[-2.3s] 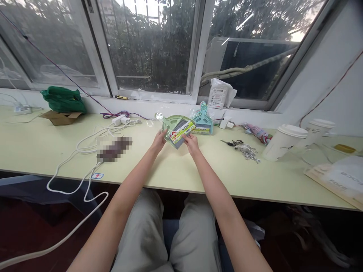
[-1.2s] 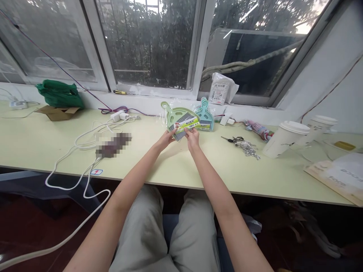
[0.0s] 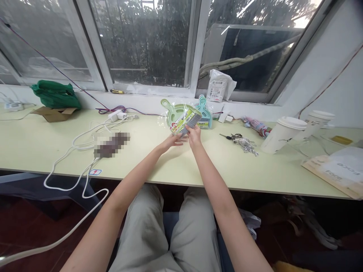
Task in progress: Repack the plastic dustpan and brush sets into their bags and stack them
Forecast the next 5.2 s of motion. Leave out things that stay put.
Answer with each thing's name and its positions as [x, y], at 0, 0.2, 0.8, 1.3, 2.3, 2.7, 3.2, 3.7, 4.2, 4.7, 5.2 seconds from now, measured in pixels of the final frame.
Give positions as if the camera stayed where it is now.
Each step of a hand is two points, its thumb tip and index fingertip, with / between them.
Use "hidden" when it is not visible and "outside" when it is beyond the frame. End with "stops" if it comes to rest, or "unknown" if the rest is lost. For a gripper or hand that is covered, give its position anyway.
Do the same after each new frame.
green plastic dustpan: [181, 118] [184, 113] [178, 118] [179, 119] [177, 121] [166, 118] [164, 128] [170, 131] [173, 132] [202, 124] [200, 114]
green hand brush with gray bristles: [184, 119] [186, 115] [180, 120] [180, 120] [179, 122] [168, 119] [165, 129] [171, 132] [174, 133] [202, 126] [200, 116]
yellow-green paper label: [184, 122] [186, 118] [184, 126] [184, 126] [182, 128] [170, 123] [166, 132] [172, 136] [174, 137] [200, 131] [199, 122]
clear plastic bag: [178, 117] [180, 112] [177, 117] [178, 117] [177, 121] [166, 118] [164, 128] [170, 131] [173, 132] [202, 124] [200, 114]
left hand: [184, 135]/[186, 132] [182, 131]/[186, 130] [173, 126]/[169, 124] [173, 127]/[170, 123] [175, 131]/[170, 127] [161, 127]/[161, 123] [157, 131]/[159, 128] [163, 137]/[167, 137] [164, 130]/[170, 137] [191, 130]/[188, 129] [192, 122]/[186, 112]
right hand: [186, 126]/[190, 121] [187, 124]/[191, 120] [183, 127]/[188, 123] [182, 125]/[187, 123] [182, 128]/[186, 126] [181, 130]/[176, 126] [183, 133]/[178, 132] [185, 128]/[183, 130] [182, 134]/[184, 130] [209, 131]/[211, 129] [208, 122]/[213, 113]

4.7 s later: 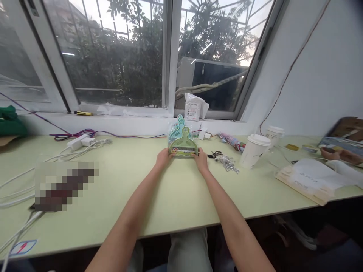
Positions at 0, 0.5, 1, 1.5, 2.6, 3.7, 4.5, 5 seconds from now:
green plastic dustpan: [184, 145] [182, 135] stops
green hand brush with gray bristles: [184, 147] [181, 137] stops
yellow-green paper label: [183, 152] [181, 142] stops
clear plastic bag: [184, 145] [182, 135] stops
left hand: [173, 152]/[171, 151] [174, 142]/[167, 133] [172, 143]/[162, 135] [171, 156]/[174, 156] [168, 160]/[173, 158] [171, 163]/[176, 160] [154, 151]/[157, 149] [151, 155]/[154, 153]
right hand: [192, 151]/[194, 148] [190, 141]/[194, 132] [190, 142]/[194, 133] [175, 158]/[171, 156] [188, 152]/[186, 151] [175, 161]/[172, 162] [158, 162]/[156, 152] [162, 185]/[161, 187]

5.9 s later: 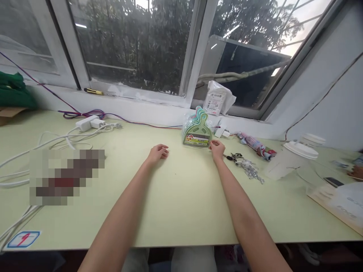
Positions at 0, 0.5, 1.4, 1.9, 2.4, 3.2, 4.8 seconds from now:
green plastic dustpan: [199, 132] [199, 132] [199, 132] [196, 135] [174, 150] [183, 150] [194, 154]
green hand brush with gray bristles: [199, 134] [199, 134] [199, 134] [195, 137] [175, 151] [185, 155] [195, 156]
yellow-green paper label: [197, 140] [197, 140] [197, 140] [195, 143] [175, 158] [194, 165] [208, 161]
clear plastic bag: [199, 132] [199, 132] [199, 132] [196, 135] [174, 150] [179, 149] [133, 137]
left hand: [167, 149]/[168, 149] [167, 150]/[169, 150] [166, 152]/[169, 151] [166, 151]/[169, 150] [168, 145]/[167, 143] [176, 156]/[172, 150] [120, 133]/[115, 130]

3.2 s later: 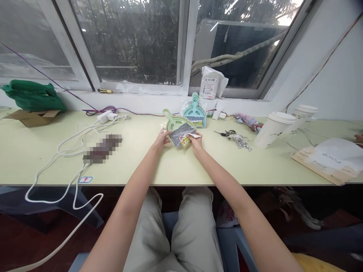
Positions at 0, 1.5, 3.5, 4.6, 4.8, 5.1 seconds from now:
green plastic dustpan: [179, 128] [189, 131] [163, 136] [164, 147] [178, 152] [178, 151]
green hand brush with gray bristles: [180, 131] [190, 133] [192, 130] [183, 144] [179, 153] [180, 153]
yellow-green paper label: [188, 138] [198, 133] hidden [168, 134] stops
clear plastic bag: [175, 126] [140, 122] [130, 123] stops
left hand: [173, 131]/[170, 128] [130, 120]/[126, 118] [154, 124]/[156, 130] [156, 140]/[152, 144] [167, 143]/[165, 147] [166, 142]/[171, 139]
right hand: [186, 134]/[194, 133] [195, 133]/[199, 133] [194, 120]/[187, 127] [181, 136]/[182, 136] [175, 142]/[176, 141] [174, 143]/[176, 143]

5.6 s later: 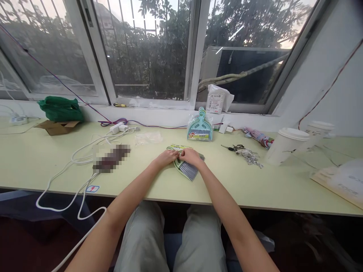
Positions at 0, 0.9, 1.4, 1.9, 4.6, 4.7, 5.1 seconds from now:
green plastic dustpan: [185, 166] [150, 138] [162, 142] [166, 144] [169, 140] [171, 143] [179, 143]
green hand brush with gray bristles: [187, 168] [153, 139] [164, 143] [168, 145] [170, 141] [172, 144] [180, 143]
yellow-green paper label: [177, 148] [178, 149] [182, 155] [200, 141] [174, 145] [176, 147] [188, 148]
left hand: [175, 157]/[179, 157] [153, 141]/[148, 140] [161, 144]/[158, 141] [167, 145]/[164, 142] [169, 147]/[167, 141] [170, 148]/[168, 142] [165, 139]/[161, 135]
right hand: [181, 157]/[182, 159] [180, 153]/[180, 154] [181, 151]/[179, 149] [195, 140]/[194, 141] [189, 142]/[186, 144] [182, 144]/[179, 145] [187, 146]/[188, 144]

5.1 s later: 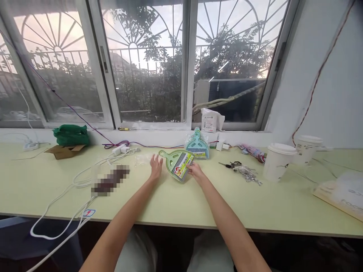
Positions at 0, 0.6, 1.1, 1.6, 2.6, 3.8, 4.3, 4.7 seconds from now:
green plastic dustpan: [177, 162] [182, 162] [182, 172] [176, 167] [181, 158] [174, 160] [180, 159] [188, 158]
green hand brush with gray bristles: [178, 162] [183, 163] [183, 172] [177, 167] [182, 159] [174, 161] [180, 161] [188, 160]
yellow-green paper label: [183, 166] [187, 164] [188, 172] [179, 168] [184, 164] [175, 164] [182, 165] [190, 164]
clear plastic bag: [144, 159] [159, 170] [156, 163] [162, 155] [178, 156] [174, 160] [180, 161] [188, 160]
left hand: [163, 159]/[160, 155] [165, 167]/[161, 163] [159, 166]/[159, 168] [166, 162]/[167, 163] [178, 164]/[177, 160] [167, 164]/[169, 162] [176, 168]/[178, 165] [182, 172]/[179, 155]
right hand: [185, 165]/[186, 163] [189, 164]/[191, 162] [189, 172]/[189, 169] [181, 169]/[183, 166] [183, 163]/[188, 162] [187, 166]/[183, 163] [191, 164]/[191, 158] [199, 166]/[201, 161]

